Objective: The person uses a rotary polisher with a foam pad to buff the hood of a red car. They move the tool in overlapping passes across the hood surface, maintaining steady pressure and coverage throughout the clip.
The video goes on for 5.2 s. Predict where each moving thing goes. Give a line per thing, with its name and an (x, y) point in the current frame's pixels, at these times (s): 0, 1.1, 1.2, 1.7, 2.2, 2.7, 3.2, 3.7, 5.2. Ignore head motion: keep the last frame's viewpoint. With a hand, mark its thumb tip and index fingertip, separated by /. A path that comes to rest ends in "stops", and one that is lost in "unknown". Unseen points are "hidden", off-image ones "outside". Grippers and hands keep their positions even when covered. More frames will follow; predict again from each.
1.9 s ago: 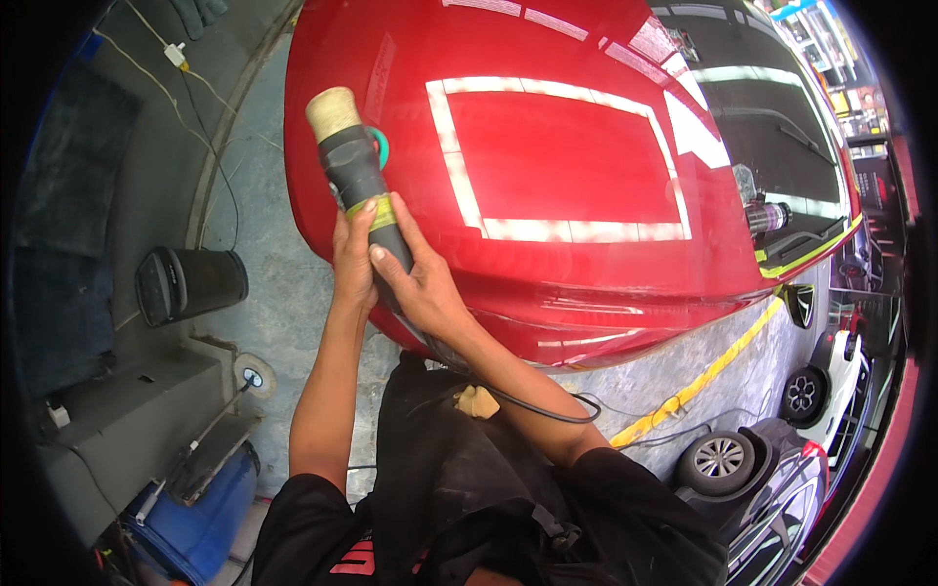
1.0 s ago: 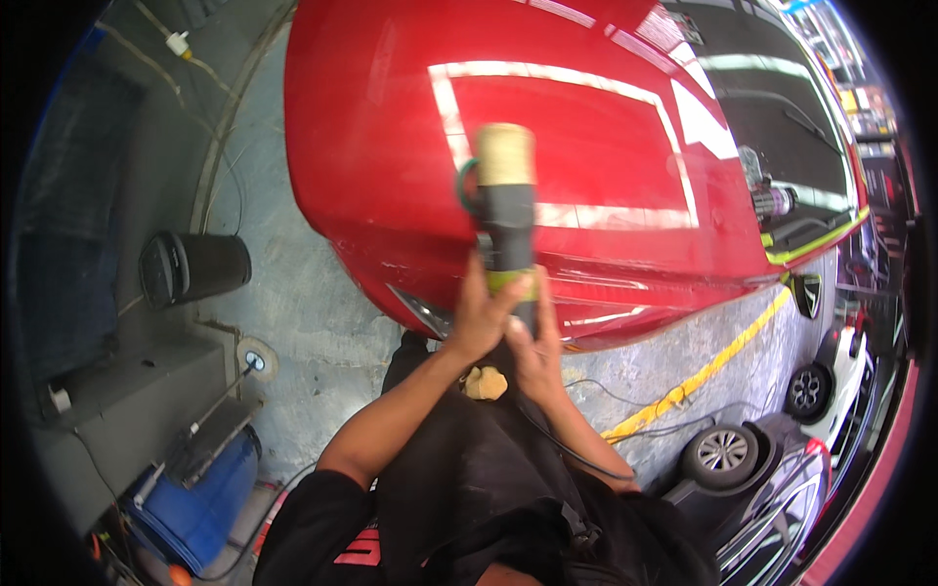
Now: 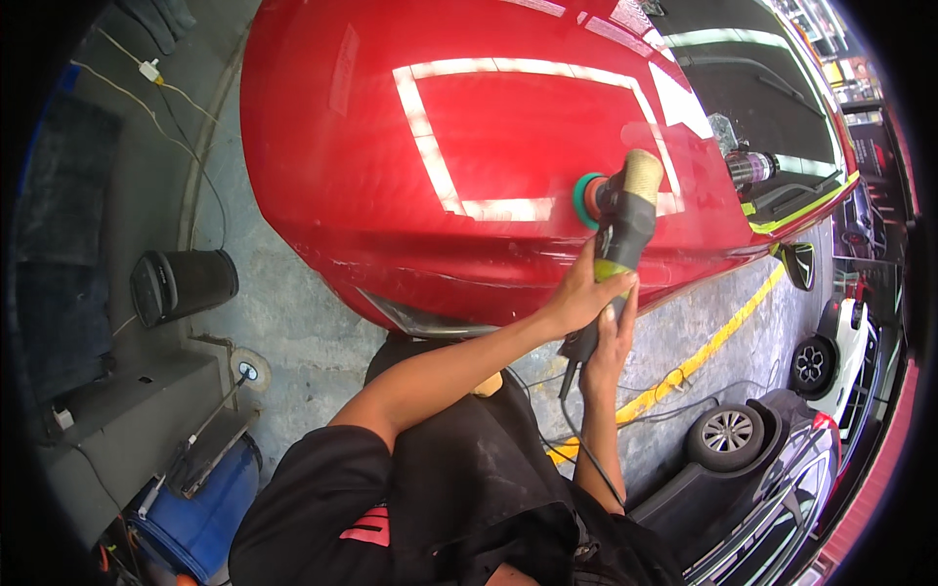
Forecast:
corded rotary polisher with teal foam pad: (624, 237) (502, 358) (477, 362) (366, 341) (279, 290) (276, 280) (295, 299) (300, 307) (271, 286)
left hand: (630, 275)/(612, 243) (519, 384)/(515, 364) (499, 389)/(505, 371) (369, 362)/(387, 336) (270, 314)/(307, 290) (283, 295)/(302, 283) (308, 310)/(305, 296) (314, 321)/(311, 304) (288, 297)/(284, 285)
right hand: (606, 307)/(632, 279) (527, 428)/(539, 374) (516, 427)/(520, 375) (417, 412)/(407, 359) (335, 368)/(317, 313) (331, 352)/(313, 304) (345, 365)/(332, 320) (353, 377)/(338, 332) (331, 373)/(318, 315)

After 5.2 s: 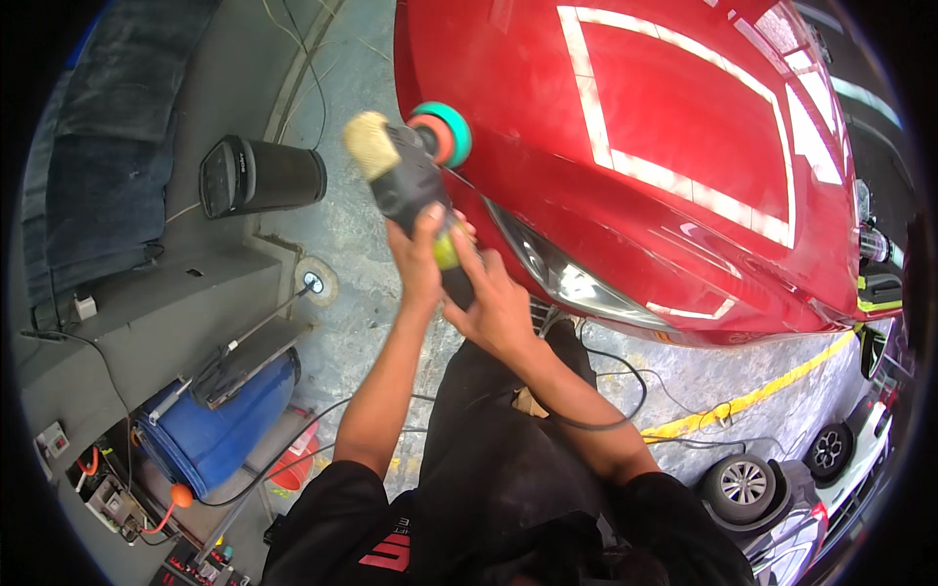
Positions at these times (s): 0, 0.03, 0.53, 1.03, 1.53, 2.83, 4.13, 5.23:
corded rotary polisher with teal foam pad: (412, 188) (427, 193) (407, 183) (602, 318) (402, 190) (382, 178) (514, 269) (416, 231)
left hand: (439, 207)/(427, 190) (455, 221)/(440, 203) (438, 210)/(422, 189) (602, 385)/(607, 341) (414, 262)/(442, 214) (384, 265)/(421, 223) (449, 318)/(483, 271) (405, 299)/(441, 259)
right hand: (455, 312)/(469, 240) (461, 319)/(479, 248) (448, 296)/(466, 223) (541, 381)/(601, 350) (384, 273)/(438, 240) (375, 240)/(422, 226) (433, 281)/(479, 280) (392, 269)/(441, 260)

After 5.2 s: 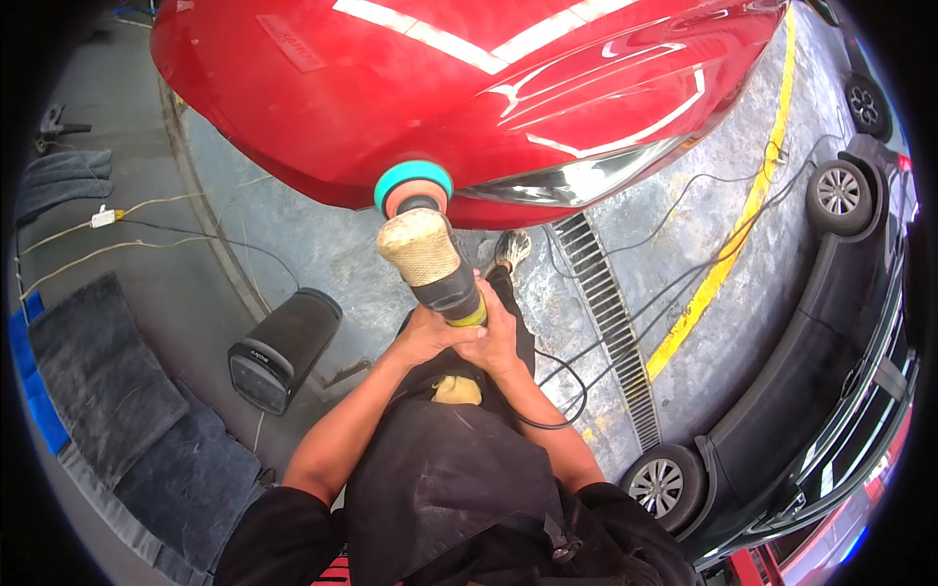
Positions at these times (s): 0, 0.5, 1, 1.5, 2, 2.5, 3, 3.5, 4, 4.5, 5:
corded rotary polisher with teal foam pad: (438, 275) (449, 264) (630, 228) (632, 215) (685, 202) (577, 235) (433, 268) (429, 266) (444, 277) (419, 267) (445, 254)
left hand: (486, 333)/(478, 275) (501, 328)/(491, 271) (641, 301)/(629, 253) (685, 280)/(670, 249) (698, 275)/(680, 225) (584, 308)/(577, 258) (474, 329)/(472, 266) (461, 329)/(464, 266) (476, 336)/(477, 274) (482, 326)/(475, 267) (496, 315)/(493, 267)
right hand: (451, 321)/(479, 276) (473, 315)/(492, 271) (596, 288)/(628, 253) (632, 281)/(656, 237) (647, 263)/(674, 237) (537, 291)/(578, 259) (443, 308)/(475, 267) (432, 306)/(467, 268) (452, 317)/(479, 273) (456, 310)/(478, 262) (466, 304)/(492, 254)

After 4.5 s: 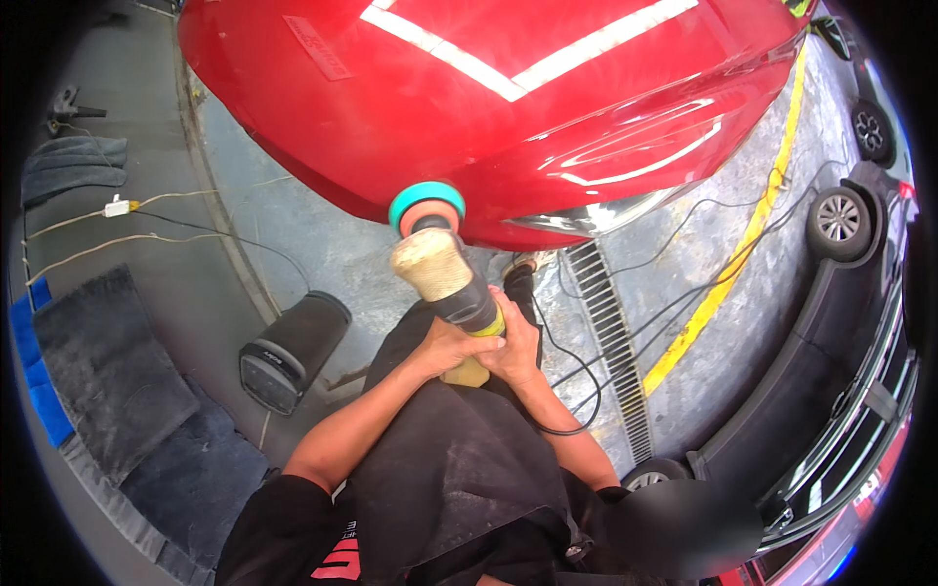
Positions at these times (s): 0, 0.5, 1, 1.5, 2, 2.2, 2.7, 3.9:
corded rotary polisher with teal foam pad: (451, 287) (477, 277) (551, 268) (504, 296) (502, 292) (502, 295) (592, 270) (526, 287)
left hand: (509, 345)/(503, 290) (524, 336)/(520, 291) (551, 341)/(549, 290) (522, 360)/(521, 316) (533, 357)/(530, 321) (549, 352)/(542, 314) (636, 332)/(624, 295) (580, 340)/(562, 295)
right hand: (482, 327)/(506, 286) (492, 323)/(519, 279) (508, 325)/(545, 293) (491, 345)/(520, 306) (503, 347)/(532, 303) (515, 343)/(540, 298) (597, 331)/(622, 280) (551, 335)/(573, 280)

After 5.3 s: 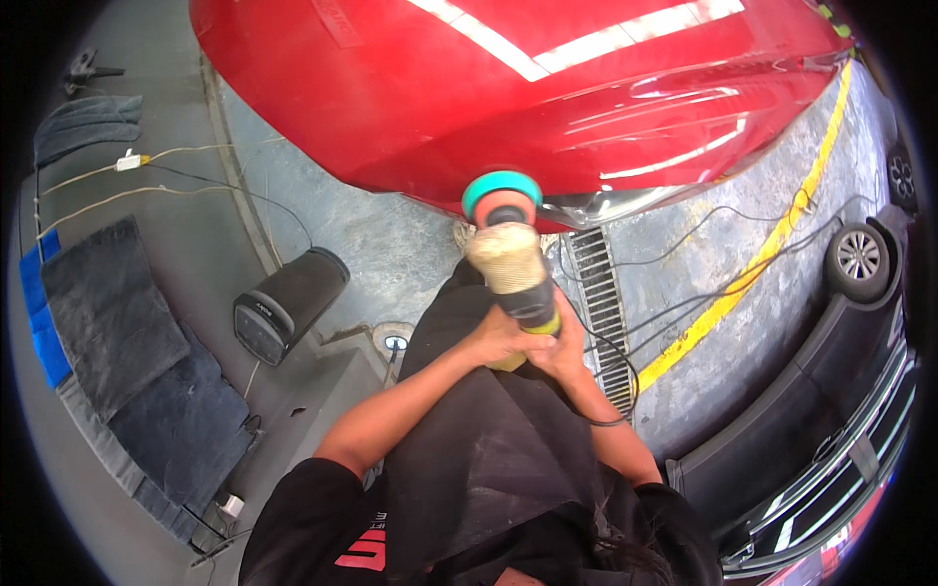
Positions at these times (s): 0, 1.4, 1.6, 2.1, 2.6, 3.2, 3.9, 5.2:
corded rotary polisher with teal foam pad: (519, 284) (674, 220) (558, 240) (576, 212) (708, 174) (644, 191) (561, 241) (514, 259)
left hand: (550, 344)/(547, 295) (710, 310)/(692, 268) (652, 300)/(628, 266) (664, 292)/(646, 256) (760, 276)/(742, 244) (722, 277)/(703, 258) (643, 301)/(623, 267) (581, 315)/(564, 268)
right hand: (521, 331)/(548, 285) (662, 318)/(690, 248) (624, 326)/(632, 241) (631, 316)/(647, 232) (713, 301)/(743, 224) (679, 314)/(708, 226) (605, 322)/(618, 245) (559, 325)/(566, 254)

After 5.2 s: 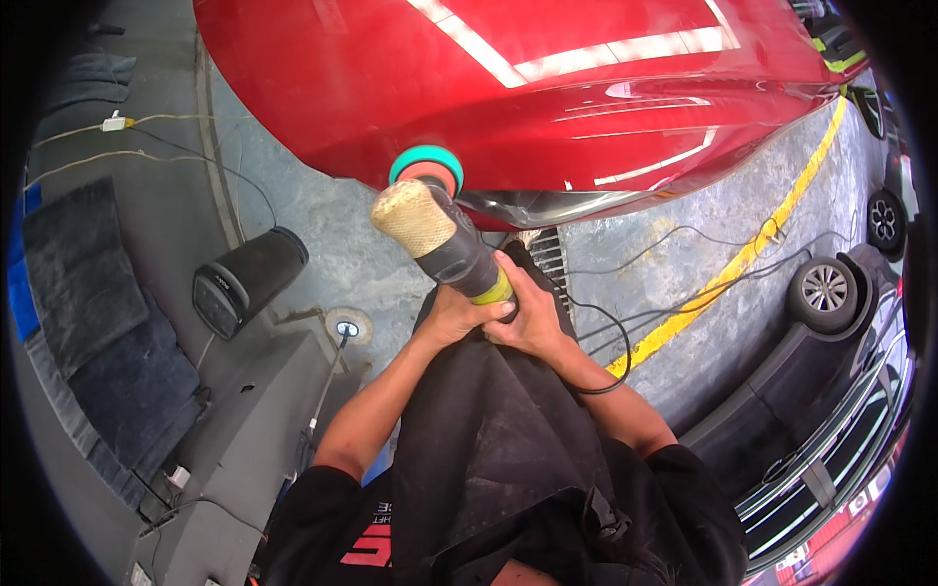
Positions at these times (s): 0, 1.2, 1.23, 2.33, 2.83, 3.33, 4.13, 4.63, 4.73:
corded rotary polisher with teal foam pad: (447, 249) (647, 241) (645, 241) (610, 231) (595, 233) (652, 236) (654, 240) (603, 245) (598, 246)
left hand: (507, 307)/(496, 262) (699, 297)/(677, 266) (698, 295)/(675, 264) (671, 284)/(651, 258) (655, 281)/(635, 254) (690, 298)/(675, 270) (686, 299)/(670, 270) (654, 298)/(636, 264) (651, 298)/(631, 263)
right hand: (488, 317)/(497, 248) (659, 315)/(679, 252) (657, 314)/(677, 250) (637, 306)/(652, 239) (624, 305)/(642, 235) (649, 310)/(667, 253) (647, 310)/(669, 254) (616, 309)/(640, 250) (613, 309)/(636, 250)

